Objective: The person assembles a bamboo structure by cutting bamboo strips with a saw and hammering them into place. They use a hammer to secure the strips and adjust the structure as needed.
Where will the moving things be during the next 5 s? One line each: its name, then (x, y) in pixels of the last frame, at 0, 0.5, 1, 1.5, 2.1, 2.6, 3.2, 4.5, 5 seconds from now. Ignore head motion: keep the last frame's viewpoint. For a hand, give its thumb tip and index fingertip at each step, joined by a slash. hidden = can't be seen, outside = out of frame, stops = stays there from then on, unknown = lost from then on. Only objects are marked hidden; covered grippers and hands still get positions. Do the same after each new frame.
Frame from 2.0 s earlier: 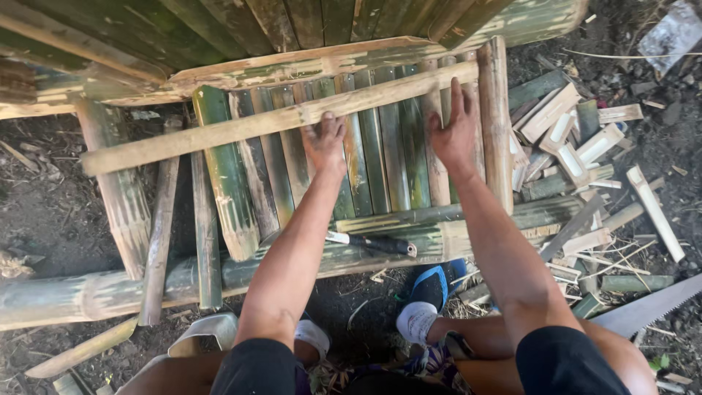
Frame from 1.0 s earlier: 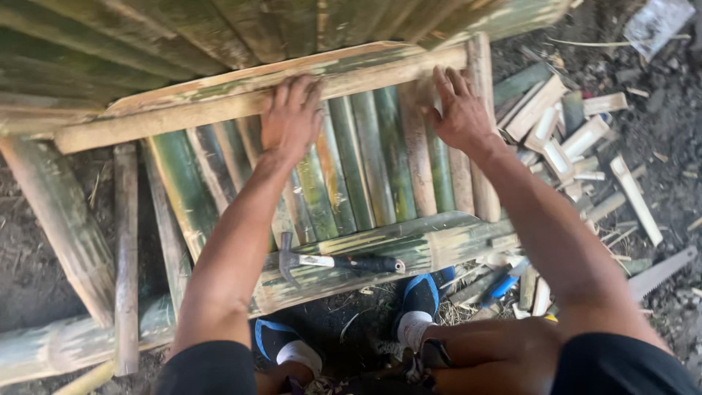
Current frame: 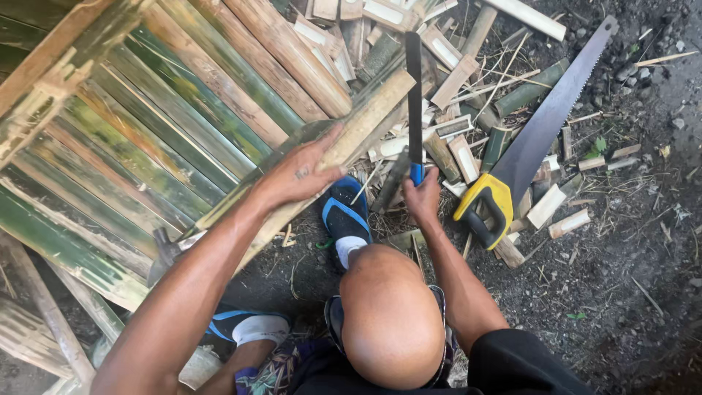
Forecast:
long pale bamboo strip: (287, 208) (336, 242) (352, 244) (351, 245) (336, 248) (318, 251) (309, 252) (206, 196) (126, 176)
blue-handled machete: (415, 121) (421, 98) (402, 80) (398, 80) (399, 79) (401, 76) (419, 77) (393, 92) (407, 72)
left hand: (344, 174)/(338, 121) (376, 172)/(361, 152) (386, 168)/(370, 155) (386, 168)/(365, 154) (381, 173)/(360, 153) (377, 174)/(357, 151) (374, 173)/(354, 147) (326, 160)/(327, 126) (219, 127)/(212, 86)
right hand: (406, 177)/(420, 172) (404, 169)/(415, 159) (392, 148)/(407, 128) (398, 145)/(410, 130) (403, 143)/(413, 134) (405, 139)/(415, 136) (411, 136)/(423, 127) (413, 134)/(423, 129) (424, 119)/(434, 113)

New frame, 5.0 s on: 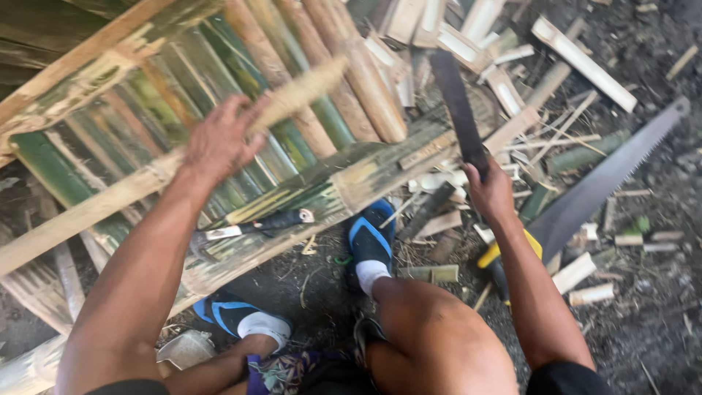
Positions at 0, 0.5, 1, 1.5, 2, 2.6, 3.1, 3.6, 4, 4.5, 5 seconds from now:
long pale bamboo strip: (165, 170) (112, 85) (105, 89) (119, 85) (110, 115) (132, 114) (130, 111) (114, 103) outside (318, 163) (356, 196)
blue-handled machete: (463, 118) (485, 127) (464, 135) (252, 230) (184, 282) (76, 211) (85, 205) (220, 260) (366, 120) (483, 145) (413, 125)
left hand: (265, 137)/(268, 95) (220, 40)/(223, 8) (203, 58)/(185, 24) (162, 74)/(160, 58) (152, 97)/(151, 80) (163, 96)/(160, 86) (162, 96)/(159, 82) (105, 108)/(109, 119) outside (326, 159)/(321, 127) (365, 187)/(371, 163)
right hand: (467, 166)/(477, 161) (475, 168)/(483, 172) (458, 199)/(470, 181) (304, 219)/(291, 216) (183, 288)/(175, 249) (123, 269)/(104, 224) (132, 263)/(116, 223) (271, 266)/(225, 248) (418, 205)/(433, 182) (458, 221)/(466, 215) (425, 192)/(437, 176)

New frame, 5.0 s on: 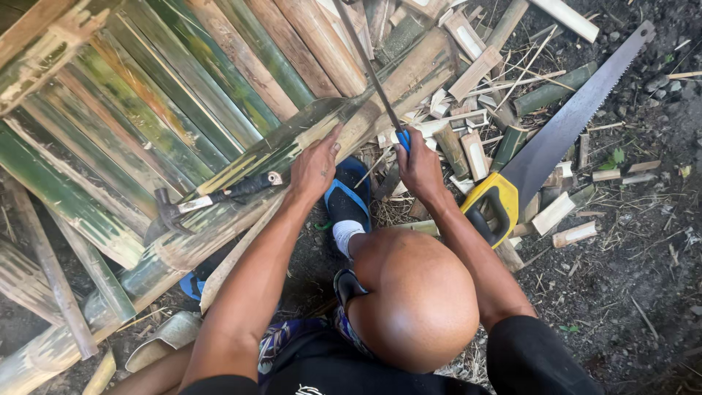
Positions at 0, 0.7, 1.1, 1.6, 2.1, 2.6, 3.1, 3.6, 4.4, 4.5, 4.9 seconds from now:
long pale bamboo strip: (329, 157) (329, 165) (347, 168) (378, 156) (366, 180) (242, 102) (276, 48) (271, 56) (244, 76) (248, 74) (246, 85)
blue-handled machete: (376, 79) (366, 80) (408, 65) (409, 62) (406, 73) (441, 95) (440, 86) (436, 87) (422, 84) (441, 81) (432, 84)
left hand: (337, 147)/(340, 122) (317, 209)/(303, 165) (322, 213)/(327, 184) (358, 202)/(355, 173) (360, 201)/(349, 169) (309, 90)/(315, 84) (347, 73)/(349, 67) (351, 84)/(354, 80) (345, 90)/(350, 87) (338, 91)/(345, 86) (333, 93)/(339, 89)
right hand: (398, 146)/(407, 128) (391, 144)/(401, 135) (408, 123)/(418, 106) (421, 118)/(436, 111) (420, 129)/(434, 121) (431, 160)/(439, 158) (446, 132)/(460, 114) (441, 134)/(455, 119) (439, 135)/(450, 128) (447, 134)/(458, 123) (445, 130)/(455, 124)

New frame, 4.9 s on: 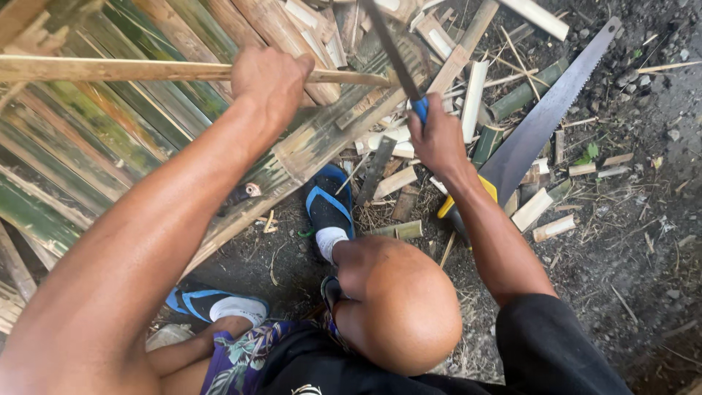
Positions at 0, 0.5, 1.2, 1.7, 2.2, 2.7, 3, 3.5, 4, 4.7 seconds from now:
long pale bamboo strip: (186, 71) (185, 68) (189, 49) (193, 58) (198, 57) (195, 61) (191, 61) (223, 147) (281, 150) (95, 43)
blue-handled machete: (396, 60) (406, 52) (386, 56) (385, 57) (403, 57) (406, 56) (406, 53) (388, 72) (402, 51) (411, 48)
left hand: (287, 76)/(295, 72) (281, 72)/(290, 71) (291, 64)/(298, 59) (284, 69)/(300, 58) (279, 70)/(293, 60) (276, 68)/(288, 62) (275, 67)/(288, 61) (270, 125)/(274, 112) (287, 144)/(293, 143) (46, 71)/(38, 74)
right hand: (414, 111)/(424, 104) (414, 110)/(426, 100) (405, 107)/(418, 100) (410, 107)/(424, 101) (414, 104)/(427, 95) (413, 105)/(425, 98) (415, 105)/(429, 100) (382, 128)/(383, 134) (385, 123)/(384, 129) (363, 79)/(385, 53)

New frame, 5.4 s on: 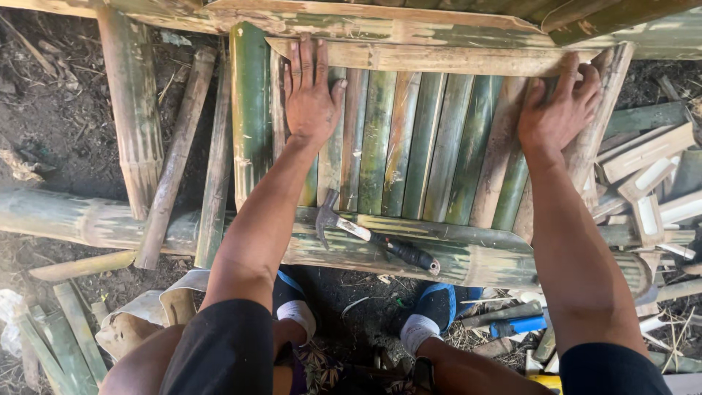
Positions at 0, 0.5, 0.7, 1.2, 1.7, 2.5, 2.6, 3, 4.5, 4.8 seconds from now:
long pale bamboo strip: (433, 58) (427, 56) (431, 49) (423, 26) stops
claw hammer with black grip: (375, 238) (375, 238) (375, 238) (364, 234) (284, 302) (264, 312) (270, 309) outside (539, 319) (571, 258)
left hand: (341, 81)/(320, 43) (319, 69)/(308, 48) (314, 86)/(306, 57) (138, 279)/(136, 269) (156, 361)/(153, 357) (165, 356)/(166, 355) (162, 362)/(163, 364) (153, 364)/(151, 366) (453, 288)/(460, 271) (528, 178)/(540, 172)
right hand: (536, 85)/(574, 51) (543, 87)/(589, 55) (541, 89)/(589, 57) (377, 247)/(375, 223) (294, 311)/(301, 296) (275, 321)/(283, 310) (279, 316)/(288, 307) outside (489, 308)/(477, 302) (539, 252)/(532, 258)

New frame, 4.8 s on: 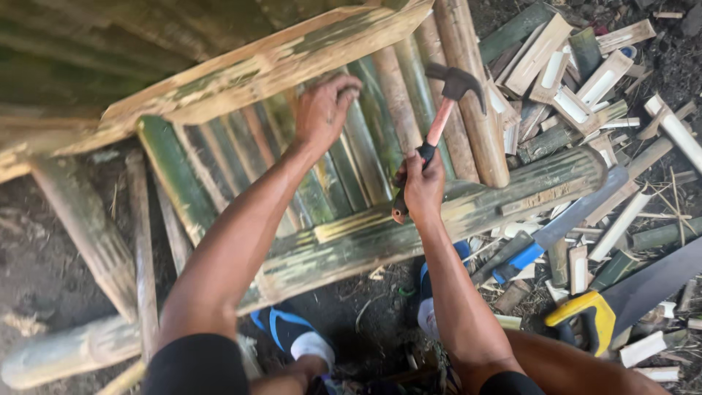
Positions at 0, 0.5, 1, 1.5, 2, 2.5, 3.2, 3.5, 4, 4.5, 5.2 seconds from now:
claw hammer with black grip: (432, 137) (429, 121) (421, 105) (433, 114) (435, 104) (431, 120) (416, 89) (424, 85) (417, 92) (300, 151) (243, 150)
left hand: (352, 92)/(356, 82) (407, 25)/(411, 13) (405, 29)/(409, 21) (405, 30)/(408, 21) (397, 31)/(398, 29) (369, 54)/(370, 40) (360, 70)/(363, 49) (358, 69)/(361, 48) (358, 91)/(366, 70) (219, 153)/(218, 144) (182, 130)/(175, 123)
right hand: (412, 149)/(413, 158) (410, 132)/(413, 143) (408, 114)/(414, 114) (404, 116)/(409, 118) (416, 118)/(421, 119) (408, 115)/(415, 104) (404, 106)/(405, 106) (399, 95)/(404, 94) (390, 100)/(393, 112) (297, 169)/(308, 169) (255, 151)/(254, 136)

